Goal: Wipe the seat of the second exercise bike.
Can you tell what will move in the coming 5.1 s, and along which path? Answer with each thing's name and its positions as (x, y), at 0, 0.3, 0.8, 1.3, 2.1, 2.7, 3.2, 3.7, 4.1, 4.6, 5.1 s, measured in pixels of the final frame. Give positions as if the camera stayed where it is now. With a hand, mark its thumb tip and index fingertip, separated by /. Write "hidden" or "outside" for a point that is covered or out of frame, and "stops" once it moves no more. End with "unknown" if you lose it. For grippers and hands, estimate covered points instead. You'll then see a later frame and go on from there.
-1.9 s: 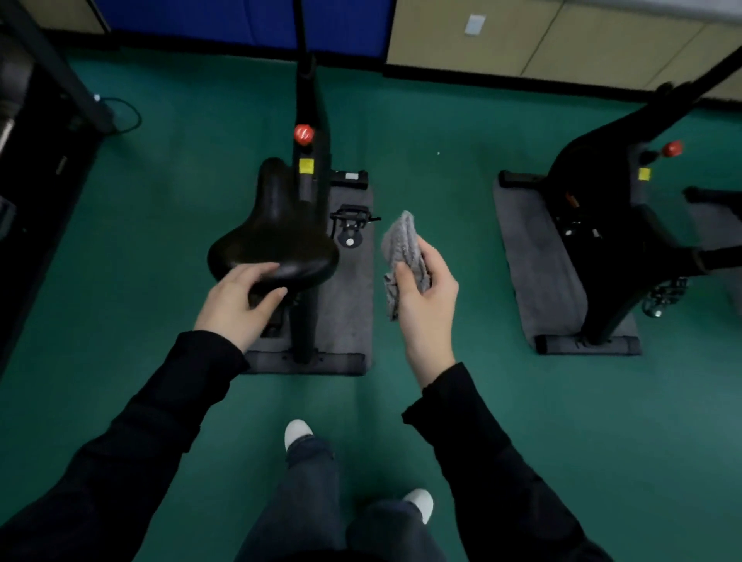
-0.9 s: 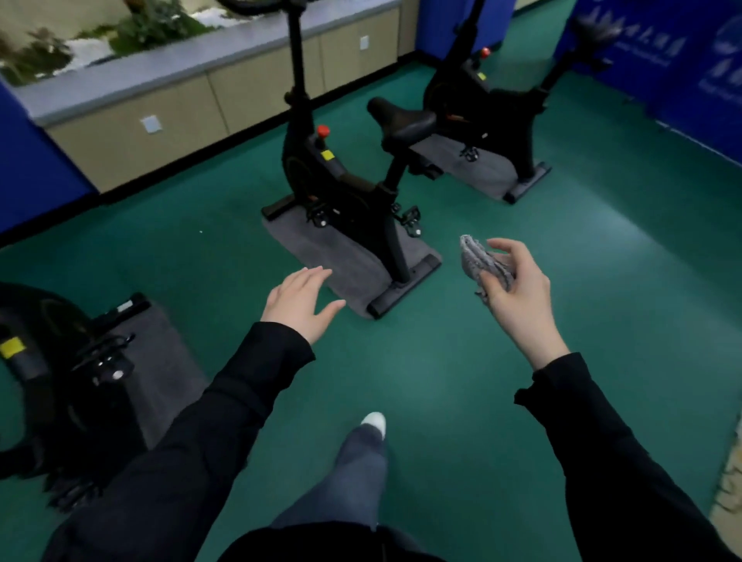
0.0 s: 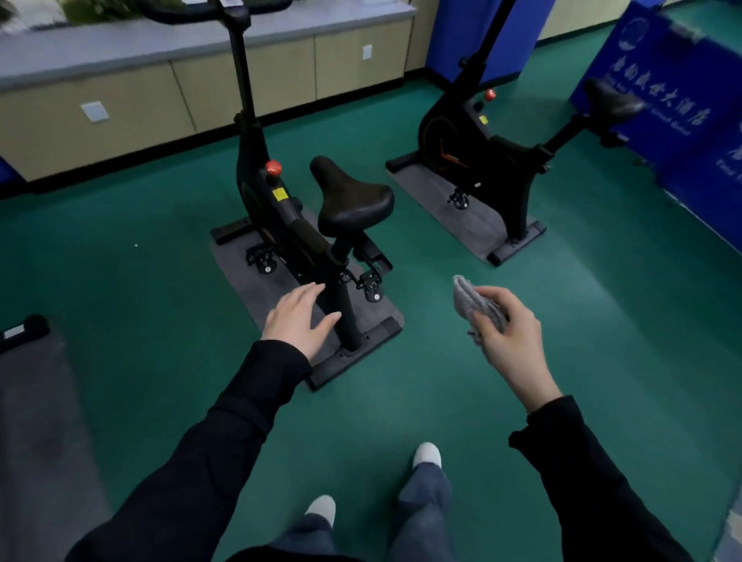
gray cleaning cloth: (477, 304) (512, 232) (460, 185) (389, 156) (315, 168) (314, 153) (334, 160) (342, 174) (332, 191) (360, 183) (372, 181)
left hand: (337, 309)/(321, 280) (389, 261)/(364, 239) (388, 231)/(349, 208) (365, 219)/(317, 198) (337, 195)/(329, 196) (332, 197)/(327, 186) (333, 197)/(328, 185) (365, 212)/(326, 199) (369, 221)/(326, 199) stops
right hand: (474, 313)/(469, 294) (510, 242)/(504, 227) (460, 192)/(453, 180) (390, 163)/(381, 154) (323, 158)/(314, 169) (318, 153)/(306, 154) (341, 165)/(325, 154) (365, 185)/(343, 179) (352, 192)/(333, 192) (367, 188)/(359, 187) (374, 181)/(372, 181)

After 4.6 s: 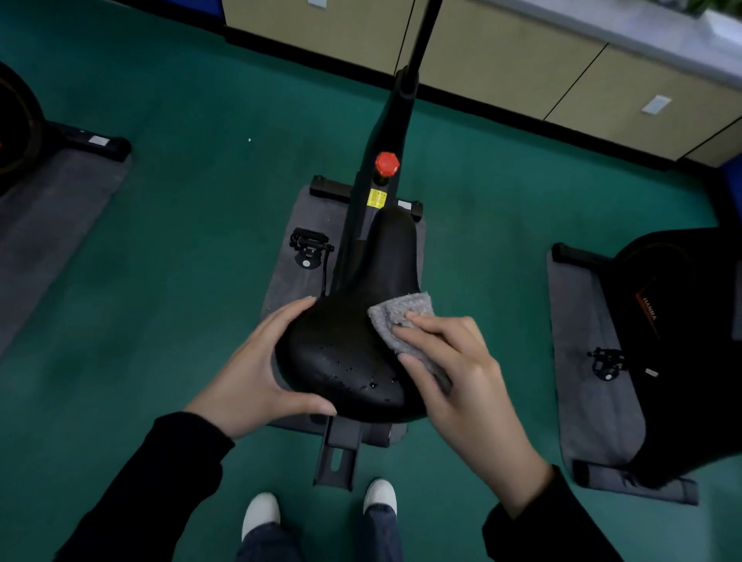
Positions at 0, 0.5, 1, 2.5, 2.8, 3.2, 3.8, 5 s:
gray cleaning cloth: (405, 324) (435, 337) (434, 320) (452, 408) (462, 384) (447, 370) (378, 351) (273, 353)
left hand: (340, 418)/(322, 297) (335, 415)/(322, 298) (335, 412)/(319, 298) (334, 411)/(320, 298) (338, 407)/(320, 298) (333, 407)/(321, 298) (333, 409)/(313, 298) (355, 416)/(299, 370)
right hand: (405, 351)/(399, 328) (440, 342)/(436, 337) (432, 325)/(429, 319) (465, 402)/(469, 397) (461, 388)/(468, 382) (446, 376)/(450, 368) (376, 358)/(376, 340) (271, 354)/(263, 355)

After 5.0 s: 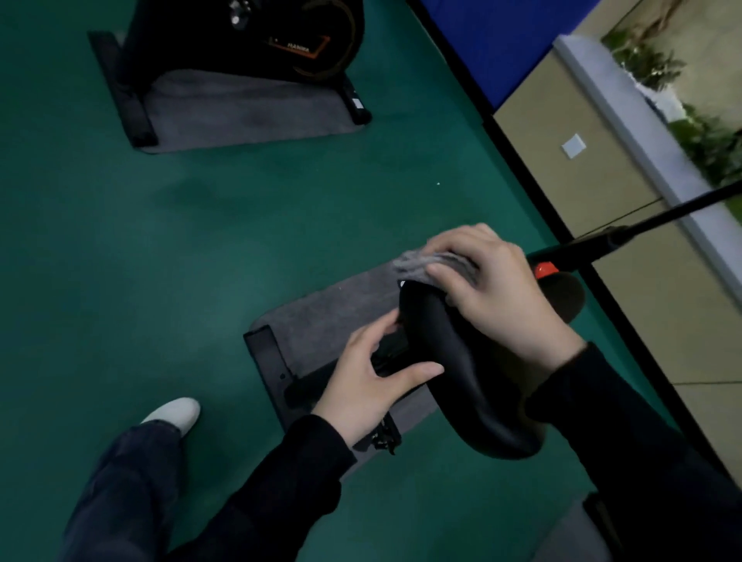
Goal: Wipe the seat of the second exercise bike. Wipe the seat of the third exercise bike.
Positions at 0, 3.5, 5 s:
gray cleaning cloth: (431, 268) (417, 360) hidden
left hand: (445, 369)/(414, 307) (425, 320)/(440, 270) unknown
right hand: (430, 267)/(423, 262) (412, 341)/(431, 350) unknown

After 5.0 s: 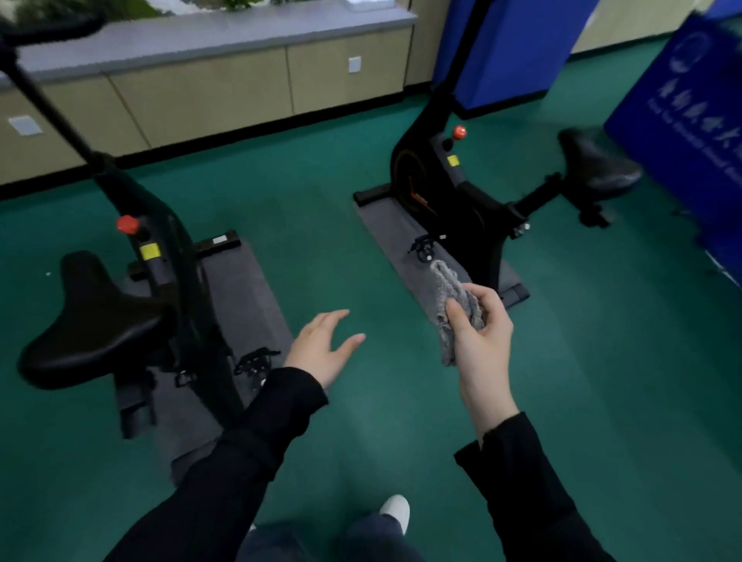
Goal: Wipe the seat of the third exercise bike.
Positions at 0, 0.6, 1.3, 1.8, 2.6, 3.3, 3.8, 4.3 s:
gray cleaning cloth: (453, 304) (730, 339) (709, 207) outside (707, 144) (575, 132) (580, 147) (579, 143)
left hand: (360, 331)/(345, 306) (558, 333)/(542, 300) (591, 239)/(569, 228) (646, 209)/(615, 199) (596, 163)/(574, 161) (574, 168)/(571, 157) stops
right hand: (449, 302)/(453, 291) (725, 333)/(741, 325) (708, 203)/(712, 197) outside (703, 144)/(704, 137) (583, 134)/(577, 134) (582, 144)/(577, 149) (576, 141)/(574, 148)

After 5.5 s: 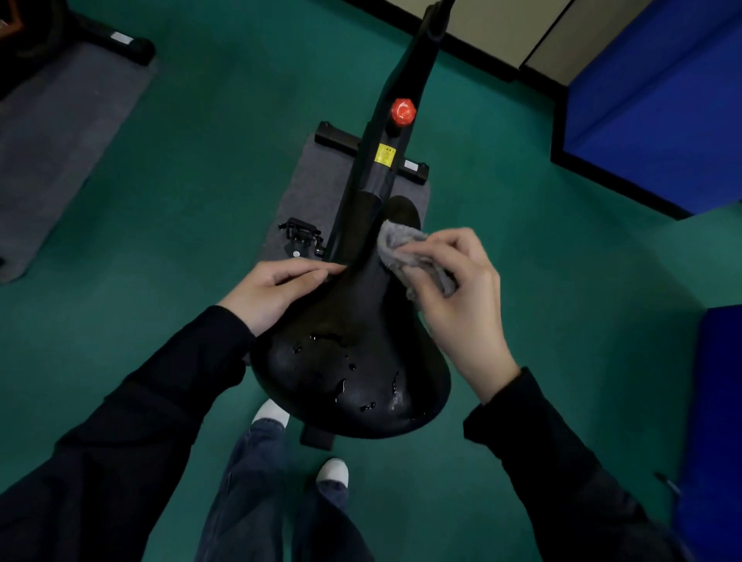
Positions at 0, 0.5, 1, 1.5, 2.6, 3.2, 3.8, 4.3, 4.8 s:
gray cleaning cloth: (409, 255) (364, 278) (407, 316) (424, 367) (444, 411) (415, 394) (384, 383) (365, 365) (358, 383)
left hand: (325, 273)/(344, 267) (294, 307)/(314, 292) (310, 439)/(291, 301) (315, 434)/(296, 303) (310, 432)/(289, 305) (296, 429)/(288, 308) (298, 427)/(286, 302) (300, 424)/(256, 312) (300, 421)/(250, 331)
right hand: (412, 269)/(404, 253) (372, 293)/(362, 283) (412, 325)/(405, 315) (423, 377)/(418, 372) (449, 410)/(464, 400) (403, 402)/(410, 387) (384, 395)/(388, 378) (375, 378)/(356, 370) (371, 396)/(351, 394)

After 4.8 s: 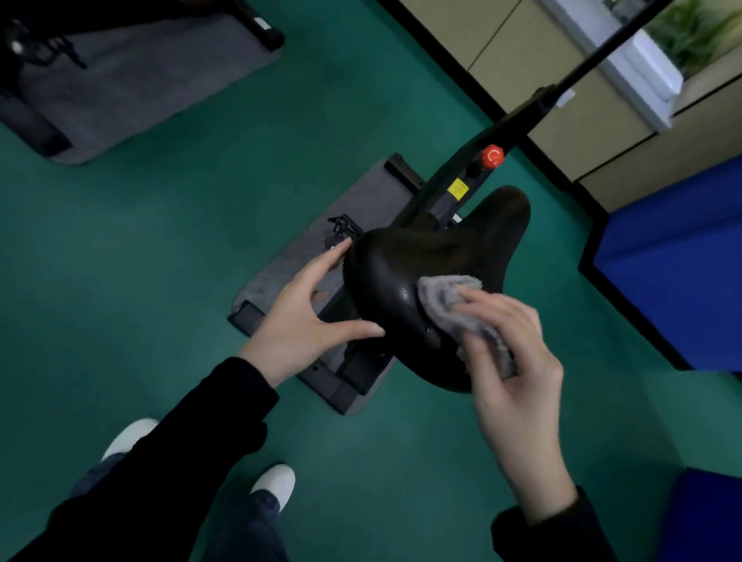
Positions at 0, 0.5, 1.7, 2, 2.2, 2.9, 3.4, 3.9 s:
gray cleaning cloth: (457, 307) (416, 275) (342, 258) (383, 341) (376, 331) (378, 250) (504, 352) outside
left hand: (384, 325)/(354, 236) (382, 325)/(355, 236) (408, 354)/(399, 320) (416, 368)/(413, 336) (415, 363)/(414, 332) (409, 362)/(406, 330) (358, 321)/(353, 286) (389, 387)/(417, 308)
right hand: (462, 326)/(450, 313) (414, 279)/(404, 266) (341, 257)/(330, 261) (393, 345)/(374, 356) (378, 335)/(359, 340) (387, 251)/(367, 245) (507, 340)/(514, 327) outside/(667, 533)

